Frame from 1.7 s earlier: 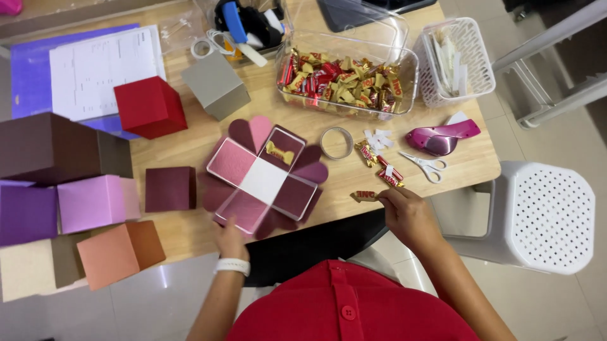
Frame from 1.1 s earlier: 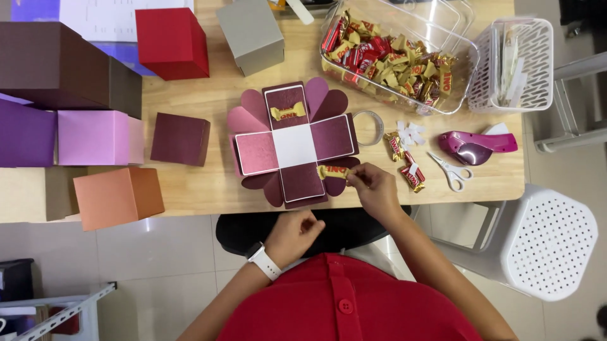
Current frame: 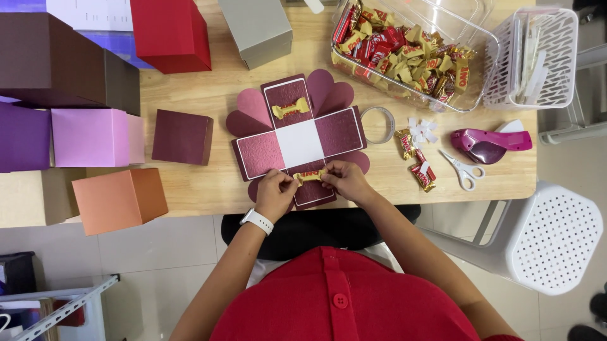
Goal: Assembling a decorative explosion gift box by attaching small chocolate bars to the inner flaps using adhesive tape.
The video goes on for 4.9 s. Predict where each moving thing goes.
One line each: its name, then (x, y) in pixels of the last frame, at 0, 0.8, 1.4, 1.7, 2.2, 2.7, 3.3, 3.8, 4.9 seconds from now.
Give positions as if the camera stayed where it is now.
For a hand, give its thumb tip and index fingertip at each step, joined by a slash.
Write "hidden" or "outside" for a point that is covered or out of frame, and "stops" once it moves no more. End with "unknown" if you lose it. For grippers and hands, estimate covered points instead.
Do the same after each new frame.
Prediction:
yellow mini Toblerone chocolate: (309, 176) (305, 175) (306, 176) (306, 178) (311, 190) (333, 195) (330, 194) hidden (309, 180)
left hand: (299, 182)/(293, 182) (295, 181)/(292, 183) (295, 181)/(291, 184) (296, 181)/(291, 183) (297, 182)/(291, 184) (333, 216)/(318, 175) (312, 188)/(304, 163) (308, 183)/(307, 178) (263, 162)/(251, 154)
right hand: (322, 177)/(320, 175) (323, 173)/(321, 173) (322, 172)/(321, 172) (323, 172)/(322, 173) (322, 174)/(324, 173) (361, 202)/(360, 195) (357, 192)/(357, 189) (318, 179)/(316, 177) (353, 141)/(355, 133)

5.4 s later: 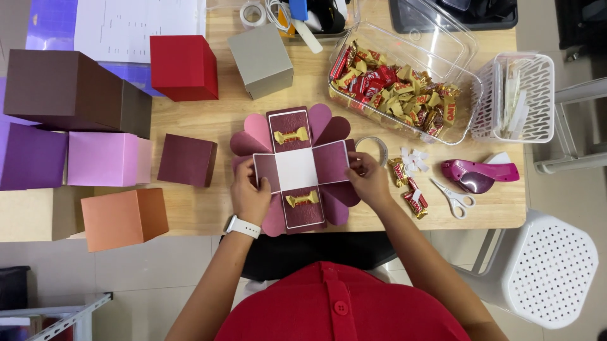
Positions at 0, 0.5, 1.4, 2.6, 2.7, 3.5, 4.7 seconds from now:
maroon and pink explosion gift box: (296, 170) (299, 169) (297, 169) (289, 171) (288, 170) (293, 169) (292, 156)
left hand: (264, 180)/(253, 161) (289, 149)/(296, 134) (250, 194)/(236, 174) (234, 152)/(242, 139) (237, 147)/(248, 134) (328, 225)/(326, 207) (310, 221)/(320, 209)
right hand: (346, 174)/(349, 157) (353, 179)/(356, 164) (351, 181)/(355, 160) (342, 225)/(342, 191) (342, 228)/(339, 197) (399, 92)/(397, 92) (470, 100)/(445, 79)

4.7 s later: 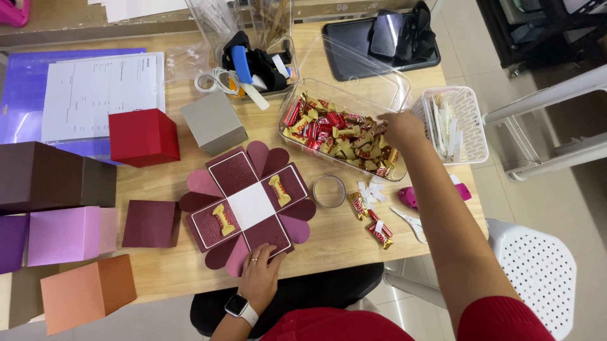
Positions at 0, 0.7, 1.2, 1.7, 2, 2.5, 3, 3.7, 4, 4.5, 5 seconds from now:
gold mini Twix bar: hidden (274, 199) (263, 232) (292, 243) (316, 247) (331, 245) (338, 238) (339, 244) stops
roll of white double-sided tape: (329, 191) (329, 191) (329, 191) (329, 191) (329, 191) (329, 191) (329, 191) (339, 218) (317, 246) (321, 288) (311, 291)
small white scissors: (412, 224) (412, 224) (412, 224) (412, 224) (412, 224) (412, 224) (412, 224) (416, 224) (417, 230) (355, 269) (340, 273)
left hand: (275, 267)/(284, 253) (272, 267)/(277, 257) (267, 268)/(268, 261) (288, 252)/(283, 244) (307, 250)/(307, 246) (321, 244)/(323, 246) (332, 234)/(339, 226) (341, 233)/(344, 224) (314, 258)/(315, 239) (304, 293)/(313, 274) (289, 296)/(297, 281)
right hand: (401, 134)/(378, 118) (285, 207)/(281, 197) (262, 234)/(263, 228) (297, 252)/(290, 238) (328, 247)/(321, 245) (344, 242)/(344, 250) (351, 243)/(348, 239) (421, 235)/(424, 226) (418, 243)/(424, 226) (339, 285)/(345, 266) (324, 292)/(327, 274)

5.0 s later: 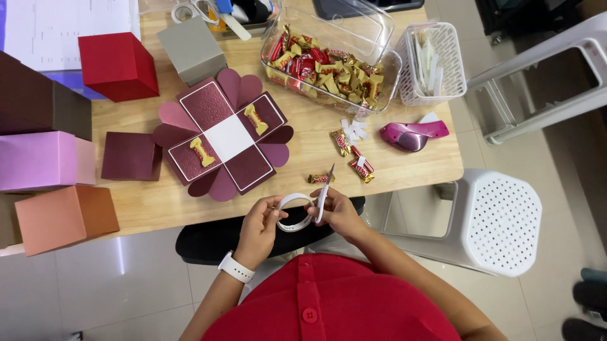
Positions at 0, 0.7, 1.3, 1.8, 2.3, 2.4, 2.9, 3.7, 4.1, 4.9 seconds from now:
roll of white double-sided tape: (295, 212) (334, 178) (337, 174) (333, 176) (325, 181) (322, 181) (315, 183) (323, 194) (321, 193) (321, 199)
small white scissors: (323, 198) (362, 175) (363, 166) (355, 160) (348, 163) (345, 166) (366, 177) (356, 179) (355, 177) (359, 187)
left hand: (273, 211)/(281, 198) (330, 173)/(332, 162) (330, 165)/(329, 156) (329, 169)/(324, 161) (323, 169)/(319, 160) (320, 168)/(316, 162) (316, 180)/(312, 158) (325, 188)/(328, 166) (329, 190)/(327, 155) (326, 192)/(322, 151)
right hand: (307, 212)/(311, 198) (344, 183)/(351, 168) (347, 176)/(352, 161) (340, 171)/(339, 162) (333, 176)/(332, 168) (330, 178)/(329, 171) (364, 187)/(356, 178) (363, 194)/(347, 183) (361, 190)/(346, 179) (360, 201)/(347, 191)

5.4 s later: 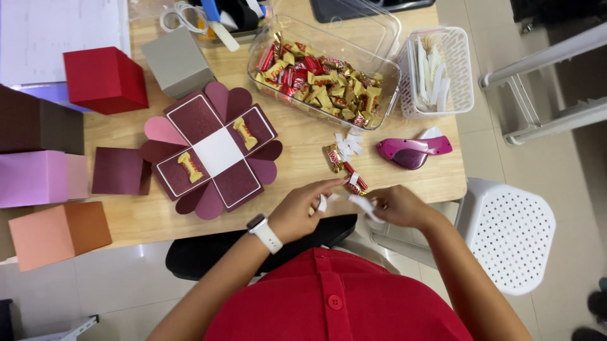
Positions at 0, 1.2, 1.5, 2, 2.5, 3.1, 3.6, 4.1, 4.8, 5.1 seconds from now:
gold mini Twix bar: (356, 187) (351, 189) (349, 196) (340, 205) (325, 206) (320, 203) (317, 203) (318, 198) (343, 187) (343, 187)
roll of white double-sided tape: (318, 205) (296, 135) stops
small white scissors: (362, 205) (407, 176) stops
left hand: (325, 210)/(344, 175) (336, 200)/(345, 163) (345, 206)/(360, 165) (332, 205)/(310, 159) (321, 205)/(300, 160) (314, 203)/(301, 162) (315, 199)/(303, 165) (320, 204)/(303, 167) (308, 197)/(316, 169) (326, 202)/(334, 168)
right hand: (372, 215)/(362, 201) (349, 201)/(360, 193) (349, 206)/(350, 211) (336, 186)/(329, 184) (321, 179)/(320, 181) (340, 194)/(339, 191) (326, 203)/(329, 202) (326, 206)/(330, 206) (348, 184)/(355, 175) (341, 176)/(336, 177)

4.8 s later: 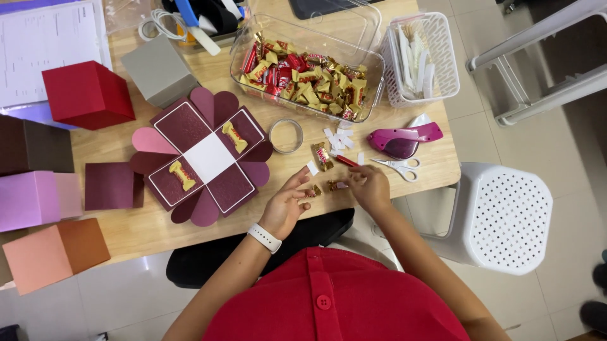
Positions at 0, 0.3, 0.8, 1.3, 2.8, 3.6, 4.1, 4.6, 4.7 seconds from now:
gold mini Twix bar: (322, 156) (322, 156) (325, 162) (325, 168) (317, 179) (293, 182) stops
small red craft knife: (346, 161) (346, 161) (346, 161) (346, 161) (346, 161) (340, 157) (324, 180) (314, 181) (314, 181)
left hand: (303, 196)/(309, 167) (322, 199)/(327, 164) (319, 154)/(328, 153) (318, 177)/(319, 166) (313, 174)/(310, 167) (287, 179)/(285, 168) (285, 175)/(282, 158) stops
right hand: (343, 179)/(350, 170) (334, 172)/(330, 174) (378, 166)/(378, 168) (334, 174)/(336, 173) (322, 176)/(321, 170) (344, 162)/(342, 155) (319, 185)/(309, 172) (306, 180)/(298, 174) (307, 181)/(299, 175)

